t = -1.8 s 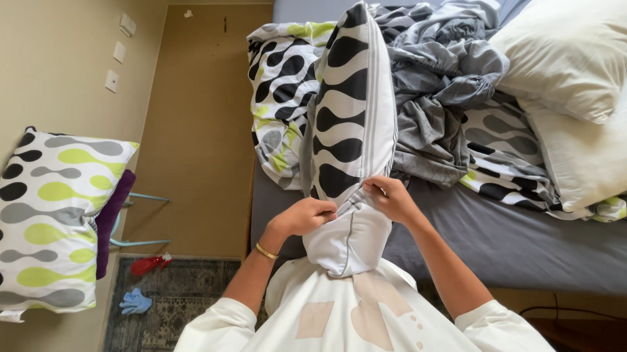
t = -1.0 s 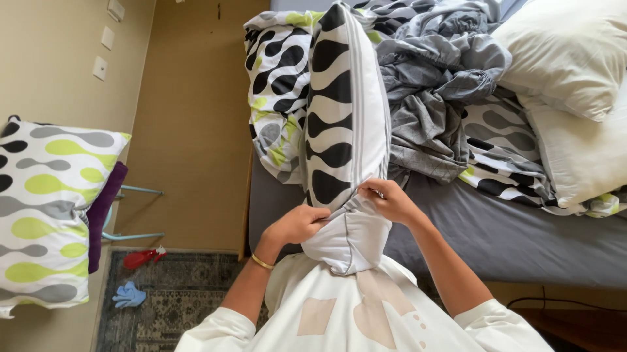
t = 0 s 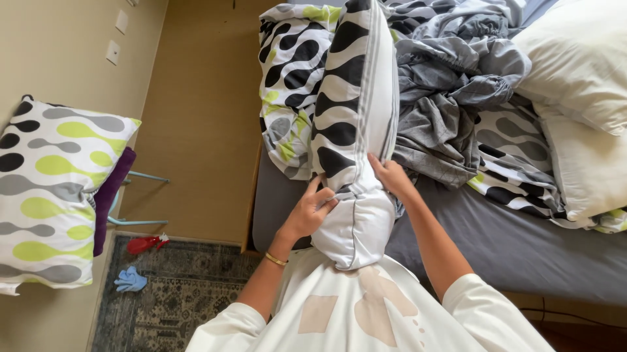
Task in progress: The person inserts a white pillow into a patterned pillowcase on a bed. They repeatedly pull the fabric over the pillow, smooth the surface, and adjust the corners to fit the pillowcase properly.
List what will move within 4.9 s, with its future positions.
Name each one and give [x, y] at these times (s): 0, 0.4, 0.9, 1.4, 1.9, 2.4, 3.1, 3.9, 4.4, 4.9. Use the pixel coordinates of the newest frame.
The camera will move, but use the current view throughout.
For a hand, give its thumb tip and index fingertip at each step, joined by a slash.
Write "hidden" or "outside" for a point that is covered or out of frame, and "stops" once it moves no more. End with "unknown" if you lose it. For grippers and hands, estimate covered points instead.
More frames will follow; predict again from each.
patterned pillowcase: [356, 100] [356, 84] [366, 102] [364, 111] [349, 123] [351, 120] [349, 127] [349, 121] [352, 92] [331, 101]
white pillow: [353, 228] [345, 214] [338, 203] [343, 213] [342, 228] [344, 225] [340, 229] [353, 221] [356, 211] [353, 219]
left hand: [338, 202]/[336, 204] [303, 174]/[305, 177] [296, 186]/[294, 183] [310, 166]/[314, 165] [300, 195]/[315, 191] [308, 203]/[317, 202] [314, 216]/[315, 214] [346, 179]/[341, 160] [318, 145]/[313, 137] [331, 181]/[328, 171]
right hand: [367, 158]/[376, 181] [377, 140]/[373, 161] [364, 178]/[363, 160] [367, 187]/[360, 188] [364, 196]/[361, 199] [370, 191]/[365, 192] [371, 232]/[367, 237] [395, 168]/[399, 171] [356, 139]/[363, 134] [352, 176]/[352, 163]

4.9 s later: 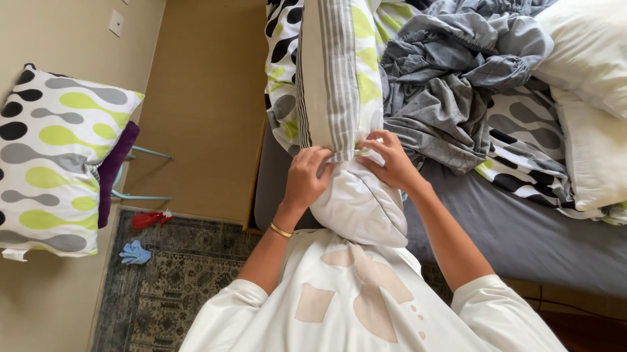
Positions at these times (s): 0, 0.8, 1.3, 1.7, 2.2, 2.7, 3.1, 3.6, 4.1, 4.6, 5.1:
patterned pillowcase: [339, 78] [320, 80] [328, 86] [318, 89] [325, 75] [327, 92] [329, 93] [327, 90] [334, 91] [332, 100] [326, 102]
white pillow: [357, 203] [329, 213] [333, 219] [330, 223] [335, 217] [321, 203] [331, 202] [332, 196] [337, 200] [336, 209] [332, 214]
left hand: [335, 164]/[333, 153] [308, 170]/[307, 168] [318, 183]/[309, 195] [317, 178]/[296, 200] [274, 148]/[294, 142] [301, 163]/[297, 171] [311, 180]/[309, 163] [322, 178]/[312, 164] [300, 163]/[306, 167] [314, 190]/[317, 191] [302, 187]/[304, 190]
right hand: [358, 159]/[358, 145] [342, 169]/[340, 174] [350, 175]/[347, 179] [341, 191]/[343, 198] [312, 164]/[317, 167] [329, 175]/[324, 166] [363, 169]/[357, 165] [368, 158]/[361, 154] [363, 166]/[361, 163] [353, 169]/[351, 168] [349, 187]/[352, 190]

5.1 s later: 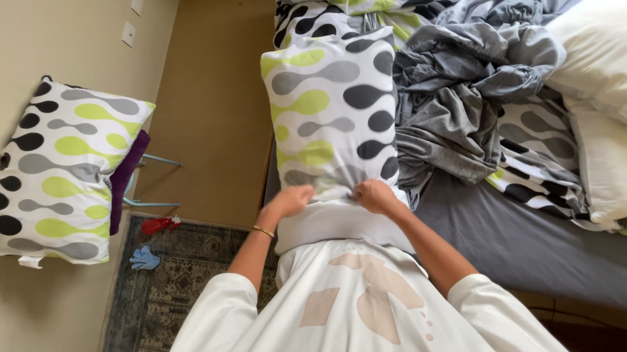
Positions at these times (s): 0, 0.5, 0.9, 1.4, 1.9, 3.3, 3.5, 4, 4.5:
patterned pillowcase: [333, 112] [332, 116] [334, 117] [335, 123] [333, 116] [342, 89] [347, 88] [348, 92] [354, 102]
white pillow: [338, 223] [339, 222] [340, 225] [339, 228] [345, 224] [349, 214] [353, 214] [356, 221] [356, 234]
left hand: [309, 196]/[311, 199] [310, 186]/[310, 190] [322, 204]/[321, 210] [318, 201]/[315, 208] [347, 206]/[348, 199] [335, 177]/[326, 163] [335, 170]/[331, 170] [340, 169]/[340, 171] [350, 187]/[345, 199]
right hand: [355, 197]/[358, 199] [356, 199]/[362, 202] [361, 198]/[363, 200] [358, 212]/[364, 214] [352, 217]/[353, 218] [344, 176]/[345, 163] [365, 182]/[356, 159] [374, 186]/[372, 191] [378, 209]/[378, 219]

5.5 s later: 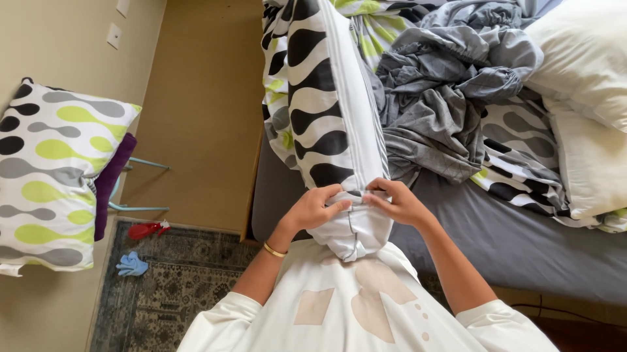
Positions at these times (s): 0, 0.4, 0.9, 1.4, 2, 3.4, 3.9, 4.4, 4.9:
patterned pillowcase: [335, 98] [326, 94] [350, 101] [342, 102] [342, 118] [338, 114] [361, 74] [365, 90] [354, 86]
white pillow: [351, 228] [349, 226] [331, 208] [329, 207] [330, 225] [336, 220] [358, 206] [356, 218] [349, 211]
left hand: [351, 202]/[339, 207] [336, 165]/[330, 190] [291, 170]/[295, 174] [301, 180]/[304, 171] [309, 187]/[308, 194] [357, 193]/[357, 192] [337, 154]/[341, 149] [329, 179]/[324, 170] [296, 163]/[300, 165]
right hand: [365, 195]/[365, 195] [366, 190]/[367, 192] [330, 186]/[327, 182] [360, 174]/[353, 171] [355, 204]/[352, 208] [379, 191]/[378, 184] [370, 154]/[367, 150] [344, 177]/[343, 173] [378, 181]/[374, 170]

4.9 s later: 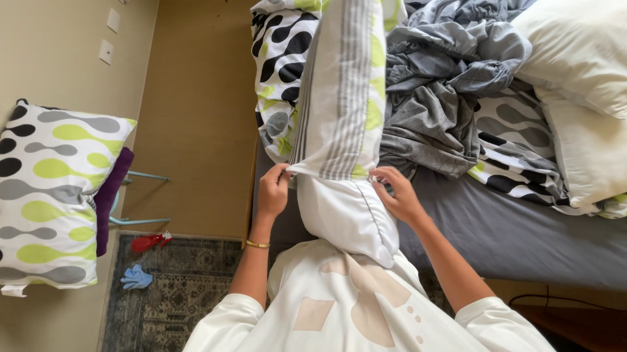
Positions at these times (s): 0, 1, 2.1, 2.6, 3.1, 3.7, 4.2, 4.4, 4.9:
patterned pillowcase: [343, 90] [328, 91] [315, 107] [324, 94] [323, 101] [333, 105] [323, 117] [319, 117] [313, 114]
white pillow: [347, 215] [332, 219] [326, 240] [328, 235] [311, 204] [320, 210] [323, 224] stops
left hand: [291, 171]/[295, 172] [302, 172]/[310, 171] [311, 199]/[304, 206] [293, 182]/[285, 161] [276, 183]/[273, 168] [283, 176]/[288, 175] [281, 192]/[284, 197] [286, 209]/[288, 212] [287, 204]/[292, 203]
right hand: [374, 183]/[369, 172] [357, 168]/[352, 168] [346, 220]/[348, 226] [304, 195]/[303, 190] [330, 194]/[330, 180] [353, 195]/[349, 195] [349, 208]/[348, 211] [356, 188]/[348, 187] [355, 202]/[348, 205]

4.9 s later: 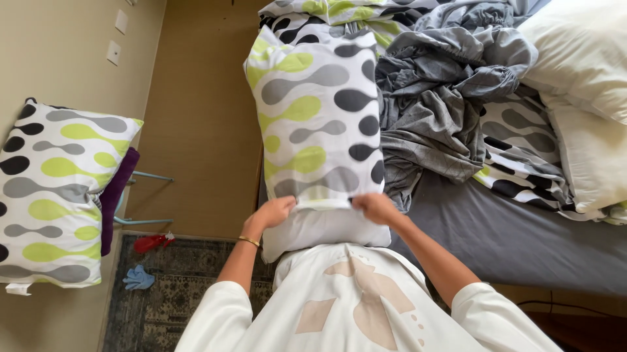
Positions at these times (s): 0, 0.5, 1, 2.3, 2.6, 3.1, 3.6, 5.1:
patterned pillowcase: [318, 117] [321, 124] [322, 108] [325, 107] [328, 97] [317, 105] [310, 107] [330, 109]
white pillow: [325, 228] [326, 230] [349, 210] [352, 221] [343, 214] [346, 224] [349, 234] [344, 245]
left hand: [292, 206]/[297, 205] [286, 208]/[281, 216] [314, 180]/[316, 182] [322, 191]/[324, 181] [311, 173]/[318, 165] [323, 188]/[322, 181] [324, 182]/[328, 186] [330, 191]/[321, 212]
right hand: [359, 206]/[353, 208] [358, 213]/[359, 205] [388, 154]/[383, 155] [362, 185]/[358, 177] [359, 178]/[373, 183] [359, 179]/[356, 170] [360, 197]/[355, 197] [361, 202]/[360, 204]

